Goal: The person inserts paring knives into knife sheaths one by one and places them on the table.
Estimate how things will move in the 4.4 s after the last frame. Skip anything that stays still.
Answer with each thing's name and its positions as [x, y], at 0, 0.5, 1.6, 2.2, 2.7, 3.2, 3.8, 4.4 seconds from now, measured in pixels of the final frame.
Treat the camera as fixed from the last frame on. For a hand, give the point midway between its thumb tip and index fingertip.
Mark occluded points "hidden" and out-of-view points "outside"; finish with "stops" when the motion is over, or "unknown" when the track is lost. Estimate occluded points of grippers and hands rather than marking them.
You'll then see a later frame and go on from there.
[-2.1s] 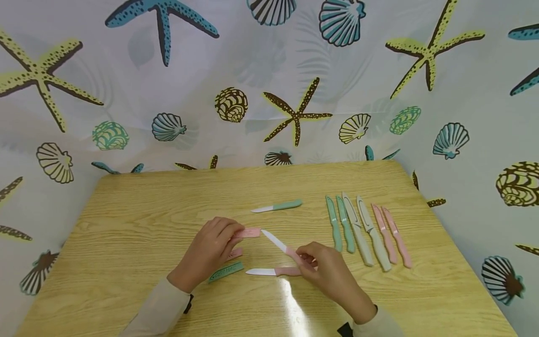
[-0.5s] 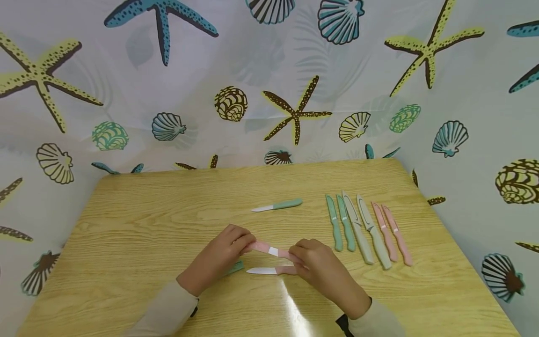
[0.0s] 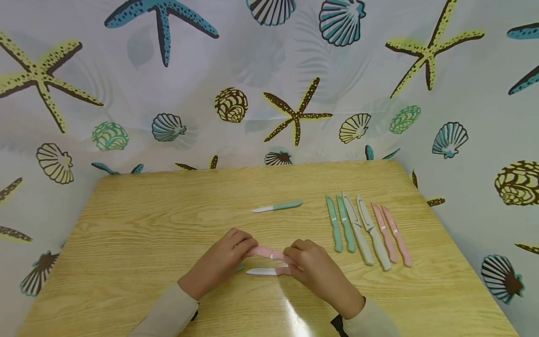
pink paring knife: [276, 256] [289, 248] [409, 230] [405, 232] [405, 233] stops
pink knife sheath: [259, 251] [270, 241] [401, 213] [396, 216] stops
pink knife sheath: [233, 254] [233, 254] [233, 254] [233, 254] [233, 254] [229, 257] [231, 255] [244, 240]
left hand: [258, 247] [251, 230] [239, 241] [236, 243] [234, 246] [231, 254] [233, 250] [248, 239]
right hand: [284, 261] [299, 253] [409, 238] [405, 239] [400, 230] [356, 241] [328, 249] [289, 264]

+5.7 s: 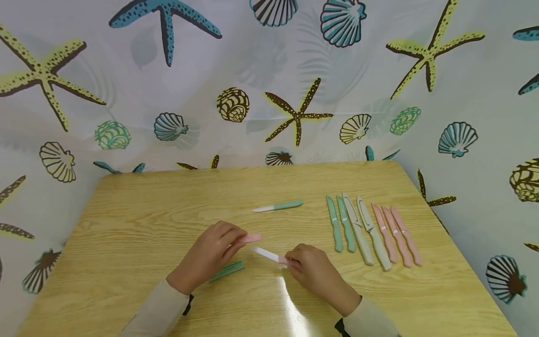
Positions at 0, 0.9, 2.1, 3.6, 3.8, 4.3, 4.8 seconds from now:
pink paring knife: [282, 260] [280, 254] [277, 254] [408, 229] [420, 228] [419, 233] [416, 234]
pink knife sheath: [248, 239] [258, 244] [259, 249] [397, 210] [409, 210] [409, 217] [407, 218]
left hand: [249, 238] [258, 242] [259, 246] [234, 270] stops
right hand: [287, 259] [287, 252] [284, 254] [407, 232] [416, 231] [417, 236] [415, 236]

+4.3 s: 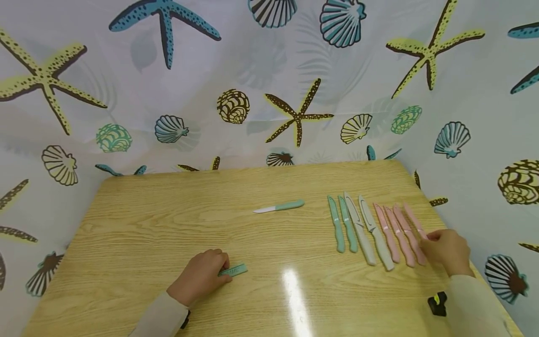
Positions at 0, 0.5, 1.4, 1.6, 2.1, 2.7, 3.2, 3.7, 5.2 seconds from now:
green paring knife: [279, 207] [279, 207] [279, 207] [279, 207] [278, 207] [279, 219] [280, 219] [288, 231] [277, 248]
green knife sheath: [232, 271] [233, 271] [235, 241] [238, 234] [240, 235] [240, 238] [240, 237] [241, 237] [257, 249]
left hand: [234, 271] [235, 271] [238, 240] [239, 235] [243, 235] [243, 236] [242, 237] [243, 236] [256, 246]
right hand: [420, 236] [418, 236] [371, 211] [342, 209] [289, 210] [285, 220] [285, 220] [296, 230] [291, 243]

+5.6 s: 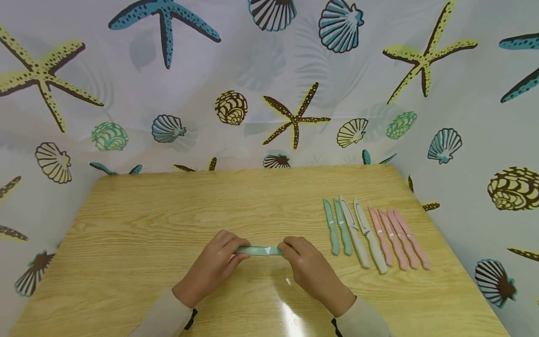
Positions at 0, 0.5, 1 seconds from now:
green paring knife: [271, 251] [307, 249] [421, 231]
green knife sheath: [251, 251] [286, 243] [406, 214]
right hand: [283, 247] [318, 248] [416, 234]

